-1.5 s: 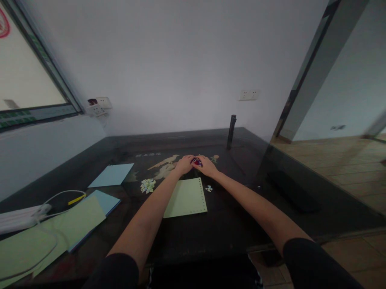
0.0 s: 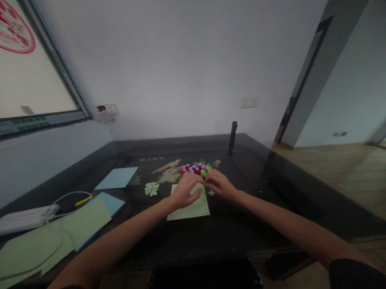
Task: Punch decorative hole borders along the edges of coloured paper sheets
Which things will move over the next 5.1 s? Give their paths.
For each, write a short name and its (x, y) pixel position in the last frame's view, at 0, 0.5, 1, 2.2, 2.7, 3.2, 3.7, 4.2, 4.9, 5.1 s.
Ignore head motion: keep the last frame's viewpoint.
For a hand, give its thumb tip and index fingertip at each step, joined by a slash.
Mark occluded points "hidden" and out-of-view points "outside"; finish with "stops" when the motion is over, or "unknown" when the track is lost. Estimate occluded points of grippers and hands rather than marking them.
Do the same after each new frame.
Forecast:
left hand: (200, 190)/(203, 187) (210, 253)/(202, 253) (210, 253)/(202, 254) (208, 254)/(199, 255) (208, 253)/(199, 255) (208, 253)/(200, 255) (207, 254)/(199, 254) (206, 254)/(199, 254) (183, 181)/(187, 179) (184, 190)/(186, 181)
right hand: (206, 186)/(206, 185) (212, 245)/(222, 247) (212, 244)/(221, 249) (211, 242)/(220, 248) (210, 241)/(219, 247) (210, 241)/(219, 248) (212, 241)/(220, 247) (212, 242)/(219, 246) (203, 175)/(204, 181) (199, 185)/(198, 178)

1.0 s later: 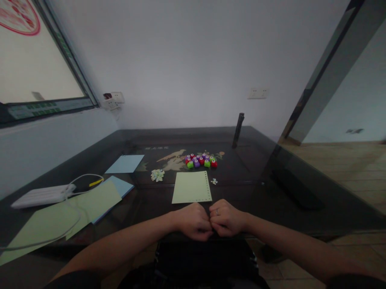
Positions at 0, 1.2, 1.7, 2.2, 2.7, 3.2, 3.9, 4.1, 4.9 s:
left hand: (210, 234)/(203, 234) (208, 234)/(200, 235) (209, 233)/(200, 235) (209, 234)/(201, 234) (208, 234)/(200, 234) (207, 235)/(201, 234) (187, 170)/(190, 167) (188, 178)/(189, 170) (188, 185)/(187, 171)
right hand: (212, 226)/(221, 230) (211, 225)/(219, 230) (211, 224)/(219, 230) (211, 224)/(219, 230) (212, 224)/(219, 229) (212, 225)/(219, 229) (207, 164)/(208, 170) (202, 174)/(201, 168) (200, 182)/(200, 171)

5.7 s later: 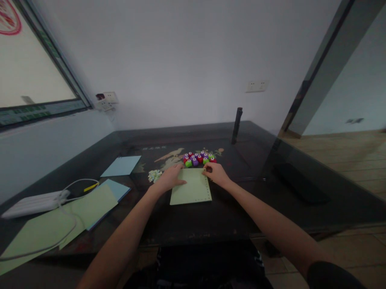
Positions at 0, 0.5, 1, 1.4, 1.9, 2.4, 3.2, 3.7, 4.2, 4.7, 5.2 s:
light green sheet with punched borders: (191, 185) (196, 167) (194, 156) (194, 159) (192, 155) (187, 153) (189, 156) (192, 151) (195, 157) (189, 155) (194, 157)
red craft punch: (213, 161) (213, 161) (213, 161) (213, 161) (213, 161) (214, 162) (215, 164) (221, 164) (218, 170) (216, 170) (214, 173)
left hand: (185, 182)/(184, 171) (187, 171)/(188, 172) (190, 168)/(187, 177) (193, 174)/(191, 178) (191, 172)/(191, 174) (190, 169)/(190, 171) (194, 172)/(192, 176) (201, 169)/(201, 173) (202, 175)/(200, 179) (199, 172)/(197, 177) (204, 176)/(204, 179)
right hand: (203, 172)/(204, 171) (212, 157)/(215, 158) (209, 162)/(208, 162) (209, 164)/(209, 164) (215, 152)/(213, 158) (214, 166)/(210, 158) (212, 167)/(213, 164) (215, 168)/(215, 160) (216, 169)/(215, 164) (214, 171)/(214, 167) (212, 173)/(212, 170)

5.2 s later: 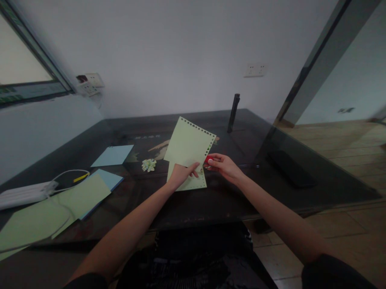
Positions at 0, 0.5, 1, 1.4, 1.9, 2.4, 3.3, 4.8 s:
left hand: (199, 164)/(199, 167) (199, 163)/(198, 167) (199, 163)/(198, 168) (200, 164)/(199, 168) (201, 166)/(198, 178) (201, 166)/(195, 179) (202, 166)/(194, 180) (204, 167)/(199, 180)

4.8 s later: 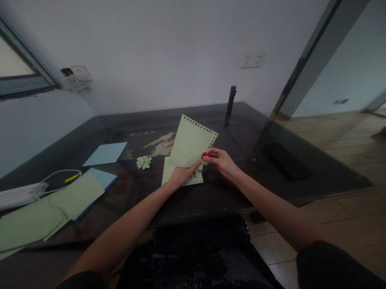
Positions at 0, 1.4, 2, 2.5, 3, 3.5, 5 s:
light green sheet with punched borders: (191, 143) (195, 141) (188, 139) (188, 139) (187, 137) (187, 137) (180, 135)
red craft punch: (206, 156) (207, 153) (208, 153) (209, 152) (211, 152) (211, 153) (212, 136)
left hand: (200, 163)/(195, 175) (199, 160)/(201, 167) (195, 157)/(197, 167) (194, 157)/(196, 170) (194, 157)/(195, 170) (194, 157)/(195, 170) (188, 153)/(190, 157)
right hand: (203, 159)/(206, 156) (204, 157)/(206, 152) (209, 151)/(207, 152) (208, 150)/(207, 154) (211, 148)/(210, 152) (211, 148)/(210, 152) (209, 135)/(211, 136)

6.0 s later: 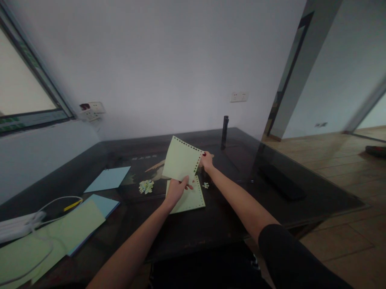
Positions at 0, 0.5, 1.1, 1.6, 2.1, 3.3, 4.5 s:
light green sheet with punched borders: (182, 161) (190, 161) (193, 163) (198, 168) (220, 165) (230, 185) (235, 184)
left hand: (189, 177)/(191, 181) (189, 176)/(188, 185) (190, 176)/(187, 183) (186, 174)/(185, 179) (195, 179)/(197, 176) (224, 206)/(226, 196) (174, 183)/(175, 179)

